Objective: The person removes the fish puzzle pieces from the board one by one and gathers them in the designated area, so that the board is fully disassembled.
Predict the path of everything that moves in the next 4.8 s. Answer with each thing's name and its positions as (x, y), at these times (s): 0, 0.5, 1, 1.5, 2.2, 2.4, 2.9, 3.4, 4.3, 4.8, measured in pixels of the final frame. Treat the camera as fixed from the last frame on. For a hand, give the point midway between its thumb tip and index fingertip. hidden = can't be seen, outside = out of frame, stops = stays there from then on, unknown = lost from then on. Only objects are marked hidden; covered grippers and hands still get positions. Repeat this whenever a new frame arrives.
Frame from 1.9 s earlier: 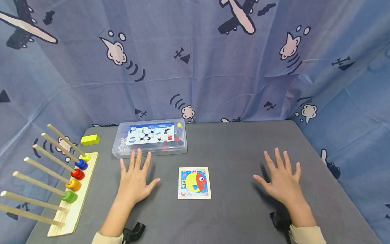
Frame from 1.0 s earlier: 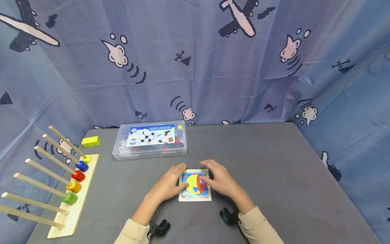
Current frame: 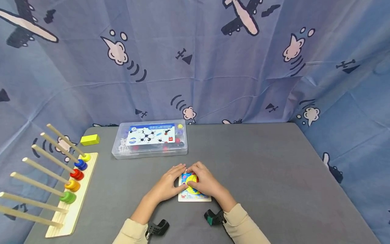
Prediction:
blue corner puzzle piece with yellow tab: (185, 177) (185, 177) (185, 176) (186, 175) (188, 175) (191, 174) (217, 170) (235, 169) stops
right hand: (194, 177) (193, 177) (193, 177) (194, 175) (196, 173) (200, 172) (225, 169) (242, 167) stops

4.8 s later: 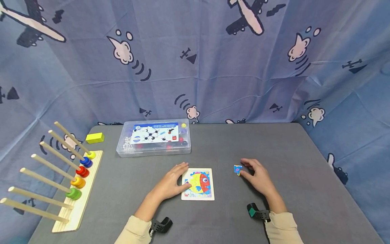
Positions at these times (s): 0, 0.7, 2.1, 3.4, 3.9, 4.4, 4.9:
yellow and red edge puzzle piece with lettering: (197, 175) (197, 175) (197, 175) (197, 174) (198, 174) (206, 172) (226, 169)
right hand: (247, 165) (229, 167) (199, 177) (202, 174) (204, 173) (211, 170) (231, 168)

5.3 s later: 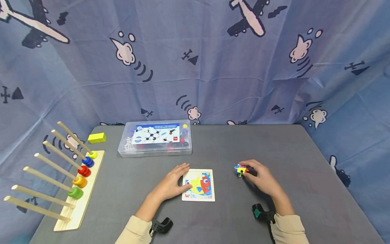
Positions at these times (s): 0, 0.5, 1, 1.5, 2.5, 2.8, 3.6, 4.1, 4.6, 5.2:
yellow and red edge puzzle piece with lettering: (242, 169) (252, 170) (256, 171) stops
right hand: (247, 168) (258, 169) (262, 170) (261, 170) (248, 168) (236, 171) (209, 174) (208, 179) stops

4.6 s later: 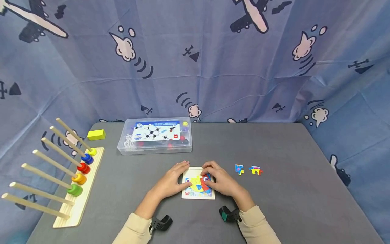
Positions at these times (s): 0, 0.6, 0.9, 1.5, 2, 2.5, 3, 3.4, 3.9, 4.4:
blue and red corner puzzle piece: (206, 175) (206, 175) (206, 174) (207, 174) (210, 173) (227, 170) (253, 168) (268, 171) (273, 172) (273, 172)
right hand: (209, 179) (210, 177) (212, 174) (212, 173) (214, 171) (232, 168) (258, 167) (272, 169) (277, 171) (278, 170)

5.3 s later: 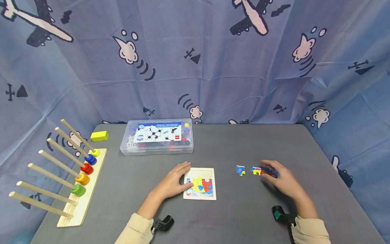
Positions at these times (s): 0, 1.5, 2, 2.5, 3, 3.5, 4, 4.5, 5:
yellow and blue fish-tail puzzle piece: (191, 182) (191, 182) (191, 183) (192, 183) (191, 183) (193, 182) (195, 181) (213, 179) (233, 180)
right hand: (267, 168) (197, 181) (197, 183) (196, 183) (197, 183) (197, 182) (200, 180) (217, 178) (237, 179)

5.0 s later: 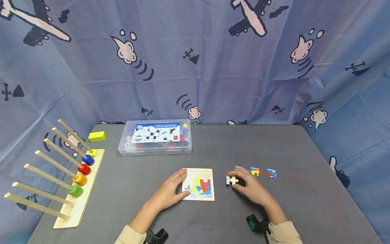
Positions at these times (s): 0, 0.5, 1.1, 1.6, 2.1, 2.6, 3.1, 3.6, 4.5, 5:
yellow and blue fish-tail puzzle piece: (232, 180) (241, 183) stops
right hand: (235, 179) (245, 182) (245, 183) (247, 180) (241, 180) (227, 180) (209, 180) (203, 181) stops

